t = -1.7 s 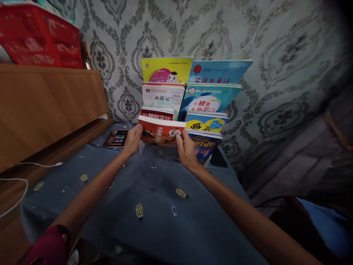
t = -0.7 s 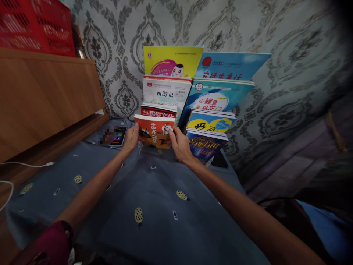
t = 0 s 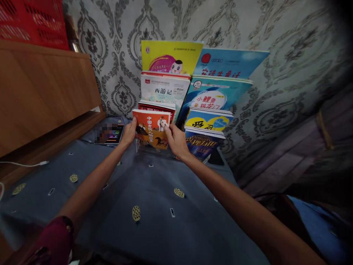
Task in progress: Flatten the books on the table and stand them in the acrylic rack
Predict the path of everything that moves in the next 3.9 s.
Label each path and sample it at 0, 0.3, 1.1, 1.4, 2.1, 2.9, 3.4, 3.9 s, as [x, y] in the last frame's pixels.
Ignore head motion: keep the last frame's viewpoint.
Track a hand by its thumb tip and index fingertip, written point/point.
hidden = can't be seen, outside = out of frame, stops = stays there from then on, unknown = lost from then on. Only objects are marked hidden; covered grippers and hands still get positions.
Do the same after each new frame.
orange book with horse illustration: [152, 130] [154, 131] [153, 137] stops
left hand: [136, 115]/[144, 124] [140, 117]/[145, 125] [140, 125]/[141, 129] [139, 125]/[140, 129] [136, 129]/[137, 131] [124, 143]/[122, 139] [115, 143]/[113, 138] [109, 138]/[113, 135]
right hand: [165, 127]/[164, 132] [167, 125]/[166, 132] [162, 147]/[160, 139] [162, 148]/[160, 139] [164, 148]/[161, 140] [163, 163]/[165, 151] [161, 175]/[158, 166] [161, 175]/[157, 166]

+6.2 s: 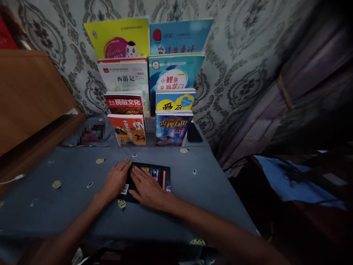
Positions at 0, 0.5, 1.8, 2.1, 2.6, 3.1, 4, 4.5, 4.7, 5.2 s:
left hand: [125, 171]/[132, 163] [125, 171]/[133, 163] [126, 171]/[132, 162] [133, 172]/[136, 164] [163, 179]/[169, 172] [160, 209]/[173, 204] [123, 164]/[130, 154] [122, 165]/[130, 158] [122, 185]/[128, 171] [123, 175]/[131, 170]
right hand: [129, 191]/[129, 173] [155, 182]/[153, 168] [160, 174]/[154, 168] [168, 167]/[161, 161] [170, 165]/[163, 158] [168, 167]/[162, 161] [122, 183]/[116, 178] [117, 206]/[107, 202] [143, 182]/[134, 176] [159, 189]/[154, 181]

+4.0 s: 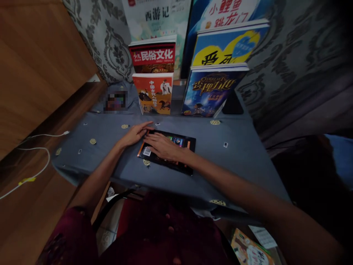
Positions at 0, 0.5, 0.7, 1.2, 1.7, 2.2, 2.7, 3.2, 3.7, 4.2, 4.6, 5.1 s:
black animal book with lion cover: [167, 151] [166, 150] [168, 150] [168, 147] [165, 148] [165, 148] [163, 147] [162, 146] [152, 142] [152, 142] [154, 141] [152, 146]
left hand: [147, 131]/[154, 122] [147, 132]/[154, 126] [148, 148]/[153, 137] [147, 140]/[155, 137] [150, 137]/[153, 132] [151, 137]/[154, 132] [164, 134]/[170, 128] [180, 150]/[182, 146] [175, 141]/[173, 140] [176, 139]/[172, 141] [177, 139]/[172, 139] [150, 138]/[152, 132]
right hand: [147, 147]/[140, 143] [144, 164]/[134, 160] [167, 148]/[159, 142] [184, 156]/[179, 149] [158, 140]/[150, 132] [174, 131]/[167, 125] [181, 127]/[174, 120] [182, 128]/[173, 121] [189, 130]/[180, 124] [191, 129]/[182, 123] [187, 134]/[178, 128] [177, 139]/[173, 135]

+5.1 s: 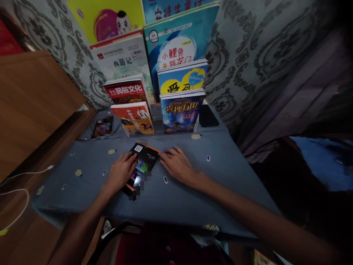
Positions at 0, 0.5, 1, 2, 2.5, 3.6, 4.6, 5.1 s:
black animal book with lion cover: [137, 169] [144, 161] stops
left hand: [135, 161]/[137, 155] [130, 149]/[134, 145] [128, 181]/[133, 173] [157, 183]/[162, 173] [156, 181]/[160, 174] [153, 185]/[159, 173] [160, 155]/[159, 142] [157, 178]/[161, 163]
right hand: [161, 159]/[157, 155] [154, 147]/[153, 141] [154, 148]/[152, 141] [155, 146]/[152, 140] [161, 169]/[154, 164] [168, 184]/[157, 181] stops

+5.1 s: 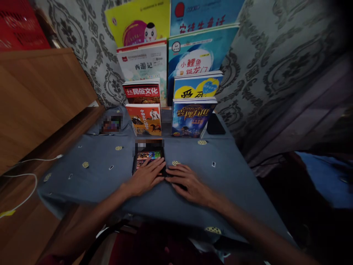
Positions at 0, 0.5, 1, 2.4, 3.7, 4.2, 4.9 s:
black animal book with lion cover: [149, 159] [150, 158] [150, 160] [156, 175] stops
left hand: [163, 177]/[167, 164] [139, 165]/[142, 153] [142, 162]/[140, 151] [143, 165]/[148, 156] [166, 183]/[170, 165] [178, 211]/[182, 186] [144, 165]/[143, 152]
right hand: [173, 184]/[164, 181] [136, 173]/[135, 157] [150, 156]/[155, 145] [159, 170]/[146, 161] [167, 150]/[163, 143] [165, 156]/[162, 147] [166, 167]/[165, 157]

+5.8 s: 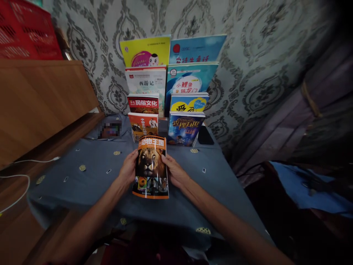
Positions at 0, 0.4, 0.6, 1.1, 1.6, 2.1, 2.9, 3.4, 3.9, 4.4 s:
black animal book with lion cover: [151, 167] [153, 168] [150, 156] [151, 172] [151, 176] [151, 176] [150, 177] [149, 198] [149, 160] [149, 152]
left hand: [142, 149]/[143, 150] [145, 150]/[147, 151] [141, 141]/[141, 140] [134, 176]/[145, 175] [139, 180]/[149, 174] [150, 168]/[154, 160] [146, 212]/[152, 187] [132, 224]/[147, 212] [133, 156]/[140, 151] [133, 140]/[140, 143]
right hand: [159, 155]/[156, 154] [162, 153]/[155, 155] [163, 146]/[159, 152] [167, 174]/[159, 174] [161, 181]/[155, 178] [159, 182]/[155, 167] [166, 187]/[158, 177] [172, 225]/[159, 204] [167, 167]/[160, 159] [162, 156]/[158, 148]

